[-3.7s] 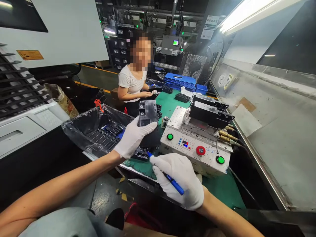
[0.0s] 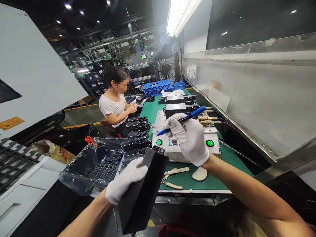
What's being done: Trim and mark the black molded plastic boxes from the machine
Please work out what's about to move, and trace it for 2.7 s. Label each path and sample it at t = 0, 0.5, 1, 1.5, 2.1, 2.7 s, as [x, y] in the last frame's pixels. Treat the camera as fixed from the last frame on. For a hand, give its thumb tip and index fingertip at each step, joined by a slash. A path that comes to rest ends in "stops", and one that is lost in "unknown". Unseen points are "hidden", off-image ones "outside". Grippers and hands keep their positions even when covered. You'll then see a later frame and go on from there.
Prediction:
black molded plastic box: [144, 190] [144, 184] [145, 184] [149, 184] stops
blue pen-shaped tool: [182, 120] [177, 129] [178, 129] [170, 129] [162, 140] [157, 146]
left hand: [151, 165]/[157, 163] [160, 167]/[154, 157] [163, 168]/[156, 155] [164, 174]/[161, 163] [164, 170]/[160, 161] [163, 163]/[161, 149]
right hand: [170, 119]/[167, 127] [166, 130]/[169, 139] [167, 131]/[170, 139] [159, 131]/[161, 139] [150, 144]/[154, 150] [145, 151]/[147, 154]

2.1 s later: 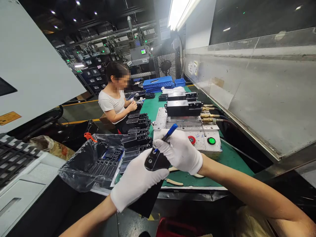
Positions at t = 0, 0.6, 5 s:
black molded plastic box: [150, 182] [152, 184] [136, 167]
blue pen-shaped tool: [165, 137] [160, 143] [225, 143]
left hand: [167, 168]/[162, 158] [165, 160]/[163, 146] [168, 217]/[175, 219]
right hand: [153, 141]/[157, 148] [147, 148]/[149, 151] [221, 144]/[221, 149]

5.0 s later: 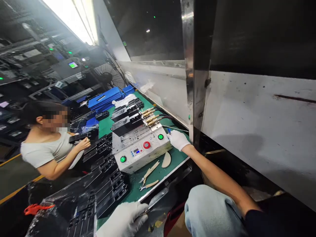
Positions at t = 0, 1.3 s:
blue pen-shaped tool: [169, 131] [162, 138]
black molded plastic box: [124, 114] [129, 123]
right hand: [167, 134]/[170, 136] [125, 128]/[118, 118]

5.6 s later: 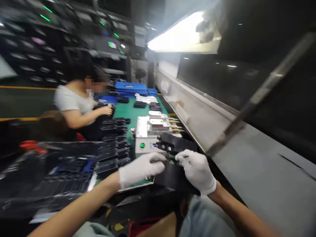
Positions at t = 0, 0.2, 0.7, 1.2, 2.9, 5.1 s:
black molded plastic box: hidden [147, 187] [141, 120] [162, 112] [170, 113] [159, 115]
black molded plastic box: [178, 145] [163, 150] [180, 152] [161, 162] [166, 127] [161, 126]
right hand: [186, 159]/[182, 163] [163, 159]/[160, 164] [187, 158]/[183, 165] [162, 169]/[165, 171] [168, 138]/[170, 125] [162, 113]/[162, 114]

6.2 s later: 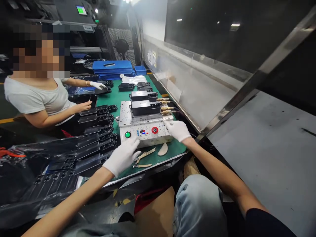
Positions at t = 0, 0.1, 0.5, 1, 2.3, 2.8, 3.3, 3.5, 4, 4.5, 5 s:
thin metal rod: hidden [163, 119] [171, 137] [172, 138] [167, 119] [169, 121] [171, 124] [177, 138] [171, 143] [163, 118] [164, 120]
left hand: [140, 151]/[140, 142] [150, 166]/[151, 160] [151, 233]/[153, 218] [143, 210]/[149, 203] [141, 211]/[146, 204] [143, 214]/[147, 203] [142, 220]/[147, 211] [139, 219]/[144, 213] [140, 223]/[144, 212] [140, 234]/[141, 220] outside/[137, 228]
right hand: [163, 123]/[165, 130] [160, 121]/[162, 129] [171, 162]/[172, 163] [174, 160]/[168, 163] [167, 128]/[168, 126] unknown

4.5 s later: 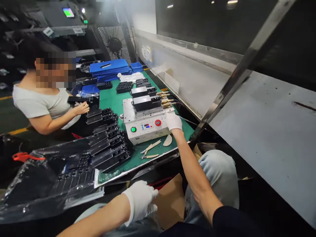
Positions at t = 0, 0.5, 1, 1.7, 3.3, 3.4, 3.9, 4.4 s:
left hand: [155, 209]/[154, 199] [155, 212]/[151, 205] [154, 216]/[150, 207] [142, 155]/[138, 159] [167, 177]/[160, 180] [166, 178]/[158, 180] [169, 184]/[162, 184] [164, 184]/[160, 183]
right hand: [170, 115]/[170, 120] [151, 149]/[150, 147] [151, 142]/[150, 143] [149, 143]/[145, 146] [160, 96]/[162, 94] stops

